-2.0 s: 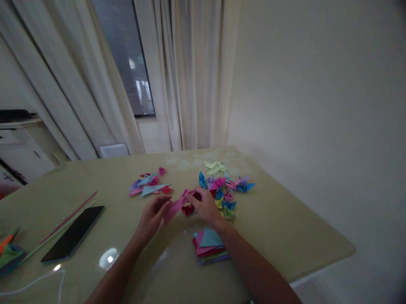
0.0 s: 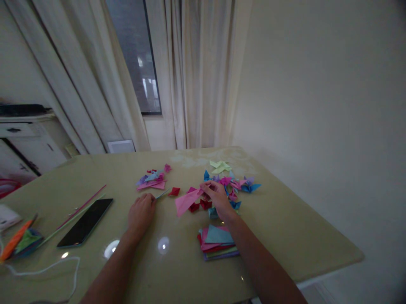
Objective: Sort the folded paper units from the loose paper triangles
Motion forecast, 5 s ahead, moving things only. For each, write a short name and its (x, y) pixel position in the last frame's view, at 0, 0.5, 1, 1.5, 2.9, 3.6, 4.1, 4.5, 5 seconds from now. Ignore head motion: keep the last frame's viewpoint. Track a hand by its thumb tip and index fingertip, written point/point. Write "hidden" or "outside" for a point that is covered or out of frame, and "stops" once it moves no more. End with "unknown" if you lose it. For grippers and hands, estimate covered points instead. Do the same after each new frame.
pink paper triangle: (188, 201) (186, 201) (185, 203) (215, 227) (205, 240) stops
light blue paper triangle: (160, 197) (159, 192) (159, 191) (160, 188) (182, 223) (204, 227) (205, 232) (223, 228) (221, 234)
small red folded paper unit: (175, 192) (175, 192) (175, 192) (175, 192) (175, 192) (175, 192) (175, 192) (175, 192) (189, 193)
left hand: (153, 200)/(154, 202) (153, 199)/(154, 200) (158, 198)/(154, 201) (163, 193)/(157, 199) (188, 210)/(196, 210) (193, 222)/(196, 214) (193, 222)/(196, 220) (168, 200)/(169, 189) (182, 206)/(192, 195)
right hand: (200, 184)/(202, 188) (199, 184)/(202, 188) (198, 186)/(200, 188) (234, 212)/(234, 211) (209, 219)/(207, 209) (217, 207)/(220, 207) (225, 234)/(224, 232) (240, 227)/(239, 230) (236, 226)/(236, 229)

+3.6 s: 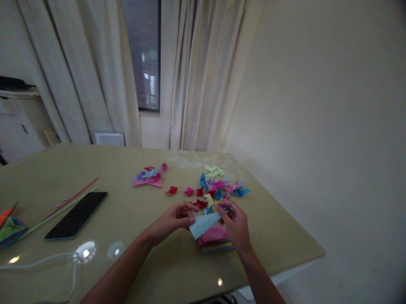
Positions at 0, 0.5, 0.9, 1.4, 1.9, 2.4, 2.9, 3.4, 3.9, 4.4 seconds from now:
light blue paper triangle: (204, 224) (204, 228) (218, 226) (215, 233) (214, 237) (213, 237) (212, 236) (218, 239) (220, 240) (217, 237)
pink paper triangle: (150, 182) (150, 182) (150, 182) (150, 182) (157, 190) (160, 197) (188, 216) (224, 225) (228, 226) (225, 222)
pink paper triangle: hidden hidden hidden (157, 184) (146, 192) (160, 204) (156, 206) stops
small red folded paper unit: (172, 190) (172, 190) (172, 190) (186, 194) (192, 193) stops
small magenta folded paper unit: (188, 192) (188, 192) (188, 192) (196, 191) stops
left hand: (196, 218)/(197, 212) (195, 218)/(195, 218) (166, 198)/(167, 188) (179, 205)/(188, 195) (155, 197)/(158, 193) (152, 200)/(155, 201) (185, 212)/(183, 219) (189, 217)/(188, 221) (209, 242)/(212, 227) (209, 248)/(207, 234)
right hand: (217, 206)/(218, 207) (223, 231)/(222, 229) (235, 225)/(232, 229) (231, 224)/(229, 228) (220, 237)/(218, 231) (220, 237)/(217, 230) (215, 236)/(212, 230) (243, 221)/(242, 225) (250, 225)/(246, 232) (243, 226)/(240, 229)

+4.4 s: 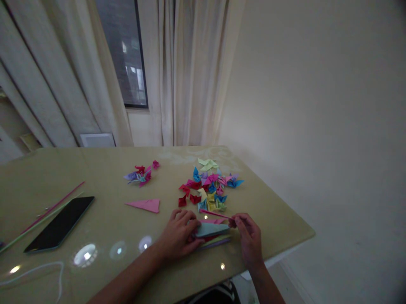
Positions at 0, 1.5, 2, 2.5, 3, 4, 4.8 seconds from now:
pink paper triangle: (216, 215) (204, 238) (204, 243) (206, 246) hidden hidden hidden
pink paper triangle: (147, 205) (147, 205) (152, 207) (170, 212) (201, 250) (207, 244) (206, 237)
stack of colored paper triangles: (209, 237) (204, 242) (203, 245) (204, 246) (206, 248) (207, 246) (206, 240)
left hand: (203, 241)/(201, 227) (197, 235)/(200, 217) (153, 207)/(152, 206) (177, 208)/(175, 212) (198, 247)/(201, 244) (205, 262)/(208, 241) (203, 251)/(201, 241)
right hand: (236, 217)/(233, 220) (200, 251)/(203, 226) (198, 269)/(203, 223) (201, 263)/(205, 222) (210, 259)/(212, 240) (207, 253)/(209, 237) (207, 245)/(210, 239)

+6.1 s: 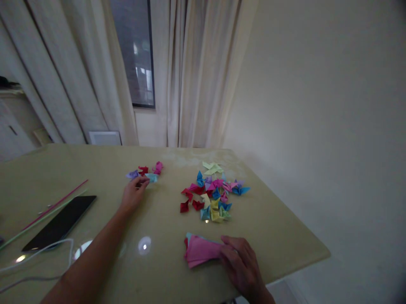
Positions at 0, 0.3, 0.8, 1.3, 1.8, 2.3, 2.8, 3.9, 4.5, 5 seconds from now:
light blue folded paper unit: (150, 177) (159, 186) (193, 205) (241, 170) (249, 183) (251, 187) stops
magenta folded paper unit: (157, 170) (157, 170) (157, 170) (157, 170) (157, 170) (153, 183) (157, 184) (194, 207) (200, 193) (215, 181)
left hand: (149, 181)/(149, 181) (157, 189)/(156, 188) (186, 209)/(190, 209) (148, 189)/(143, 179) (152, 188)/(150, 177) (157, 188)/(149, 193) (152, 191)/(152, 190) (193, 210)/(192, 207) (165, 192)/(164, 184) unknown
right hand: (224, 257)/(220, 251) (243, 221)/(233, 217) (194, 204)/(194, 203) (242, 173)/(242, 174) (252, 182)/(253, 183) (255, 180)/(258, 179) (247, 175)/(249, 173) (199, 207)/(194, 198) (205, 195)/(207, 196) (218, 180)/(220, 182)

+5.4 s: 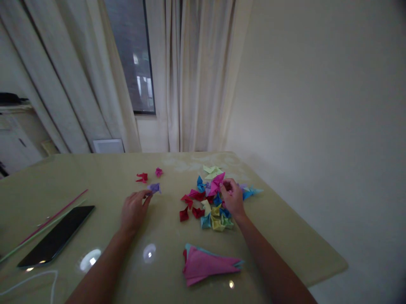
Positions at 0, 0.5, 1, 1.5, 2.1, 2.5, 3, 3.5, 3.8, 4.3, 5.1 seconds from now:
magenta folded paper unit: (216, 183) (193, 187) stops
lavender folded paper unit: (154, 188) (172, 191) (196, 206) (199, 199) (195, 192) (182, 191) stops
red folded paper unit: (142, 177) (142, 177) (142, 177) (142, 177) (149, 193) (164, 197) (182, 209) (229, 179) (243, 178) (235, 185) (236, 184)
small magenta folded paper unit: (159, 172) (159, 172) (159, 172) (159, 172) (159, 172) (159, 172) (159, 172) (159, 172) (159, 172) (165, 176) (177, 185)
left hand: (151, 195)/(152, 193) (166, 194)/(170, 193) (185, 205)/(188, 203) (151, 180)/(141, 172) (148, 193)/(147, 193) (160, 197)/(163, 194) (176, 208)/(176, 207) (164, 199)/(165, 194) (162, 179)/(158, 169) (165, 180)/(167, 176) (179, 195)/(181, 183)
right hand: (220, 183)/(221, 184) (193, 180)/(193, 180) (198, 198)/(198, 201) (205, 193)/(204, 197) (199, 188)/(199, 190) (183, 187)/(180, 185) (186, 215)/(179, 202) (230, 179)/(228, 178) (246, 176)/(244, 176) (238, 185)/(235, 184) (238, 182)/(236, 184)

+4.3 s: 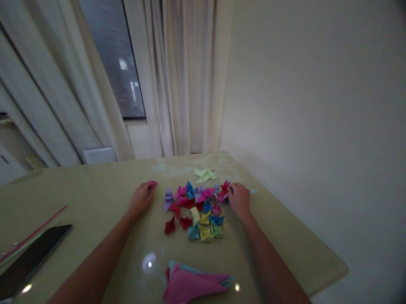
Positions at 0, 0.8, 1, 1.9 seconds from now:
small magenta folded paper unit: (153, 184) (164, 193) (162, 196) hidden
left hand: (153, 189)/(155, 183) (166, 204)/(168, 190) (163, 201)/(165, 186) (157, 199)/(154, 207)
right hand: (229, 187)/(227, 187) (229, 184)/(228, 187) (231, 183)/(230, 187) (208, 199)/(220, 212)

